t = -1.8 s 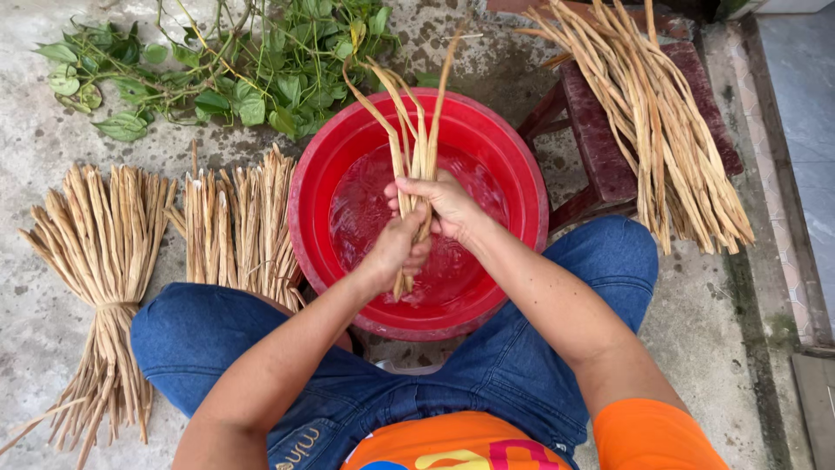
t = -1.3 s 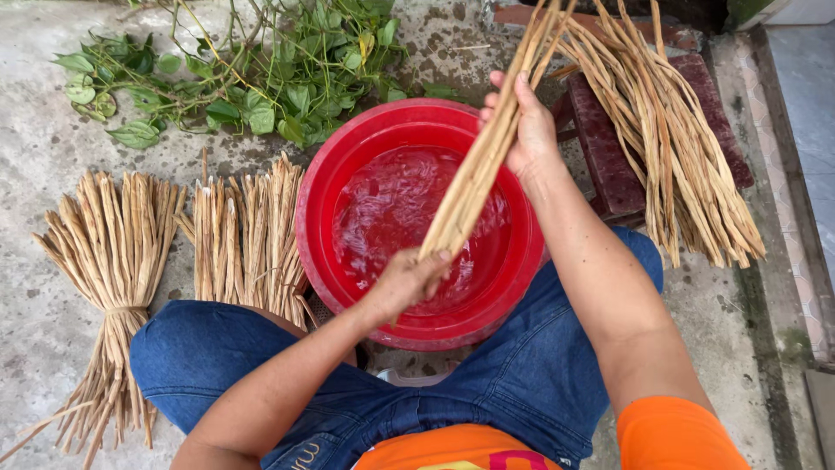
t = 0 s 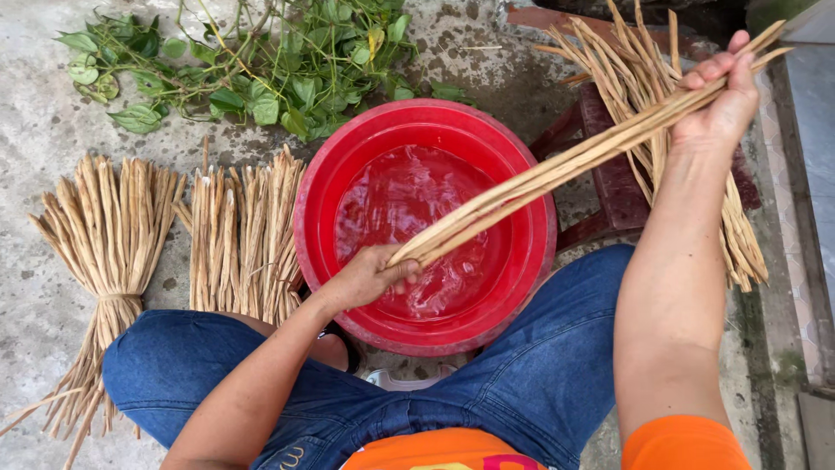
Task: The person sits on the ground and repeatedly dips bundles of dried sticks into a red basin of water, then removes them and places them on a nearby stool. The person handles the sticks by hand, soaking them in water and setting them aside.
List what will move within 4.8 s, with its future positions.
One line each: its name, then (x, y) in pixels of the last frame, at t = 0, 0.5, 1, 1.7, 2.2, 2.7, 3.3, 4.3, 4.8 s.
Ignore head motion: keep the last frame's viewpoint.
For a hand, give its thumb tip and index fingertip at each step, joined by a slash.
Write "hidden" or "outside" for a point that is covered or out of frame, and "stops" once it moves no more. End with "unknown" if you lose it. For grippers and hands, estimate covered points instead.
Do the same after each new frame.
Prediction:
small bunch of dried tan stalks: (574, 159) (552, 163) (403, 135) (467, 156) (468, 172) (500, 180) (429, 148) (404, 157) (411, 168)
left hand: (418, 266)/(421, 271) (392, 255)/(399, 259) (376, 214)/(384, 227) (430, 252)/(429, 276) (454, 273)/(447, 298) (415, 271)/(422, 277) (399, 244)/(404, 249) (408, 197)/(421, 194) (424, 195)/(432, 214)
right hand: (765, 37)/(747, 29) (770, 41)/(738, 52) (583, 62)/(565, 71) (494, 102)/(466, 109) (456, 131)/(447, 135) (612, 47)/(591, 63) (570, 79)/(524, 92) (410, 170)/(408, 170) (400, 179)/(396, 176)

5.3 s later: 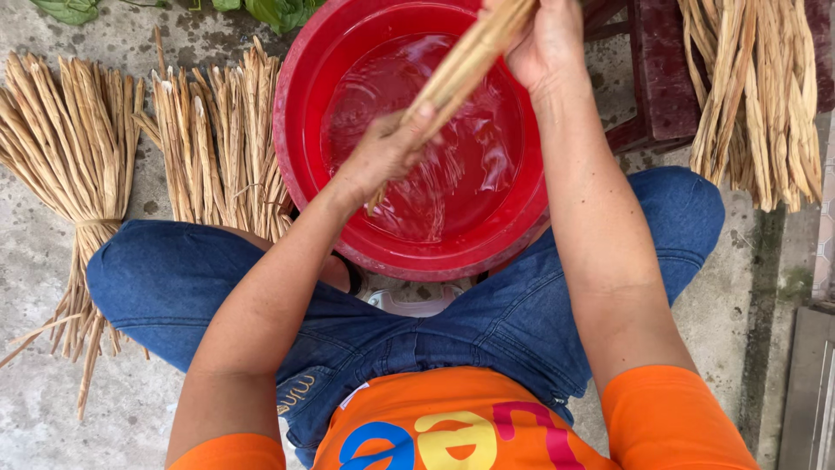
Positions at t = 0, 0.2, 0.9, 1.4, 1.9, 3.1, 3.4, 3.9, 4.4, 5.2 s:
small bunch of dried tan stalks: (472, 59) (373, 60) (401, 82) (421, 96) (362, 147) (760, 28) (749, 42) (772, 30) hidden hidden
left hand: (423, 115)/(432, 147) (383, 100)/(394, 107) (383, 159)/(368, 155) (424, 183)/(412, 194) (360, 108)/(364, 101) outside outside (136, 110)/(112, 97) (253, 223)/(235, 219) (234, 192)/(229, 190)

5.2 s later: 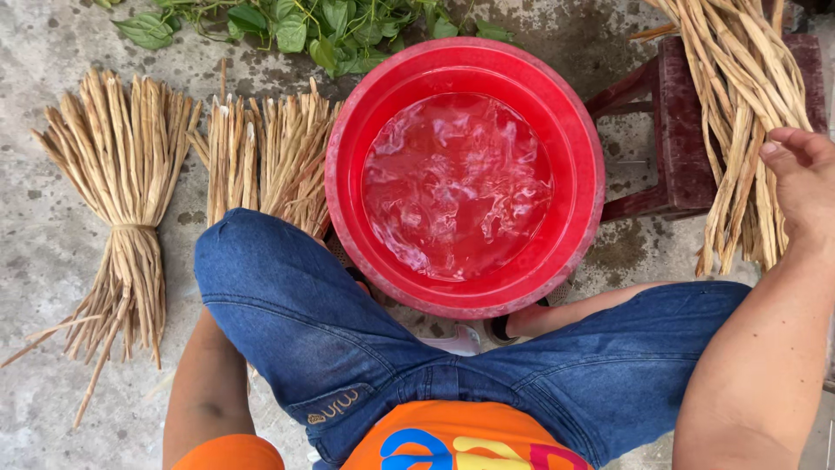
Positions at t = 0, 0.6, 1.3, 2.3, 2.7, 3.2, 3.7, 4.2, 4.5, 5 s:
small bunch of dried tan stalks: hidden (206, 143) (340, 87) (423, 142) (417, 152) (465, 111) (479, 102) (419, 151) (415, 146) (467, 114)
left hand: (264, 211)/(258, 209) (214, 183)/(208, 176) (429, 162)/(425, 130) (410, 186)/(415, 166) (391, 214)/(390, 206) (420, 155)/(421, 142) (393, 150)/(392, 154) (385, 202)/(388, 182) (400, 198)/(390, 174) (445, 145)/(419, 137)
right hand: (764, 148)/(774, 131) (748, 138)/(757, 122) (436, 195)/(444, 143) (441, 212)/(443, 219) (398, 206)/(397, 213) (447, 115)/(428, 115) (434, 102)/(428, 95) (420, 227)/(419, 224) (406, 195)/(406, 198) (422, 134)/(420, 146)

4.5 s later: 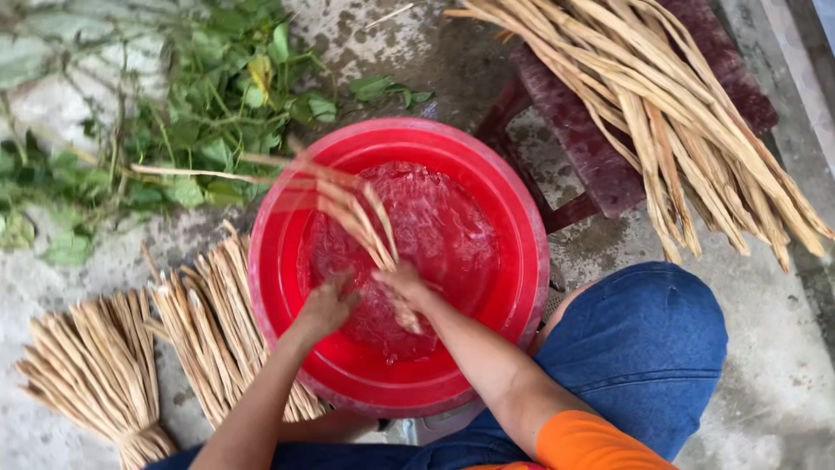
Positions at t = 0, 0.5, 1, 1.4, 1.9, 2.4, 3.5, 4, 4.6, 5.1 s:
small bunch of dried tan stalks: (359, 225) (380, 194) (455, 196) (426, 190) (455, 203) (464, 198) (453, 198) (367, 193) (445, 228) (395, 199)
left hand: (364, 289)/(347, 265) (371, 239)/(352, 227) (423, 293)/(411, 290) (436, 262)/(415, 221) (437, 254)/(426, 260) (427, 243)/(425, 234) (433, 257)/(427, 256) (381, 227)/(395, 226) (437, 268)/(439, 254) (408, 220)/(420, 234)
right hand: (372, 274)/(374, 275) (346, 237)/(353, 241) (473, 92)/(459, 109) (415, 144)/(410, 169) (522, 67)/(493, 104) (566, 62)/(520, 82) (532, 56)/(501, 87) (389, 173)/(383, 140) (609, 26)/(558, 44) (387, 196)/(370, 196)

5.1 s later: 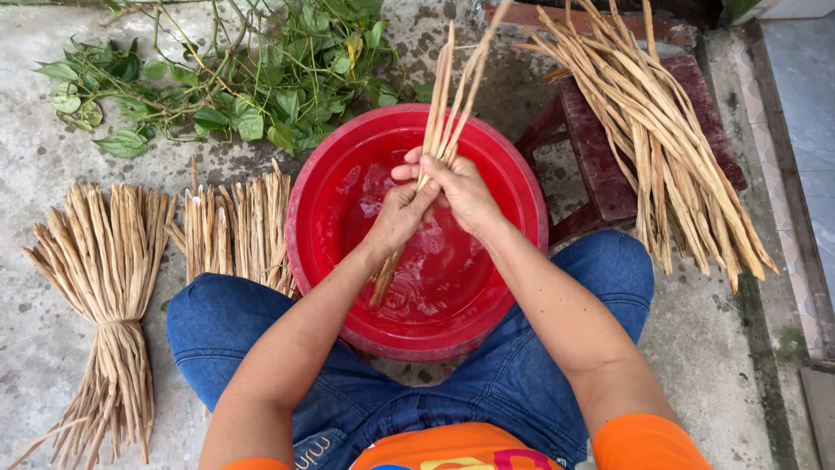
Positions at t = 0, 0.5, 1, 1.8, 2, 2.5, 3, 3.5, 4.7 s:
small bunch of dried tan stalks: (433, 163) (448, 149) (485, 155) (469, 164) (435, 154) (451, 150) (449, 145) (479, 151) (442, 138)
left hand: (438, 186)/(441, 205) (433, 186)/(437, 181) (445, 205)/(449, 198) (443, 209)/(446, 197) (433, 183)/(443, 189) (435, 187)/(443, 190) (422, 188)/(431, 186) (451, 213)/(452, 211) (430, 195)/(433, 203)
right hand: (430, 153)/(416, 151) (453, 134)/(438, 133) (551, 79)/(517, 75) (609, 72)/(538, 64) (453, 141)/(438, 122) (444, 145)/(446, 136) (534, 92)/(502, 82) (468, 124)/(467, 130) (430, 152)/(423, 141)

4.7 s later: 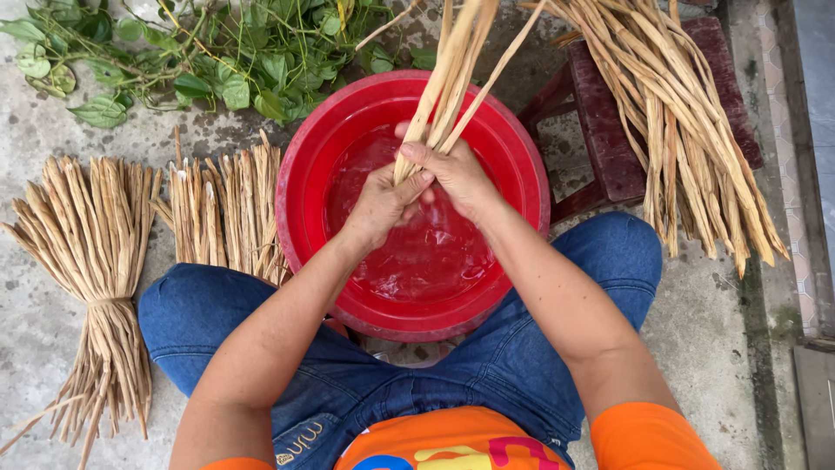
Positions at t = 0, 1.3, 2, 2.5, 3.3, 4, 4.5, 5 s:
small bunch of dried tan stalks: (441, 111) (448, 122) (409, 112) (483, 136) (431, 123) (450, 123) (425, 133) (498, 149)
left hand: (428, 173)/(430, 181) (435, 170)/(442, 189) (411, 151)/(418, 150) (450, 191)/(457, 214) (426, 165)/(439, 204) (429, 184)/(439, 223) (434, 181)/(436, 211) (454, 275)/(449, 240)
right hand: (428, 125)/(420, 113) (461, 96)/(440, 101) (418, 133)/(408, 122) (496, 68)/(474, 78) (423, 129)/(414, 108) (505, 88)/(442, 85) (412, 144)/(403, 135) (537, 57)/(514, 73)

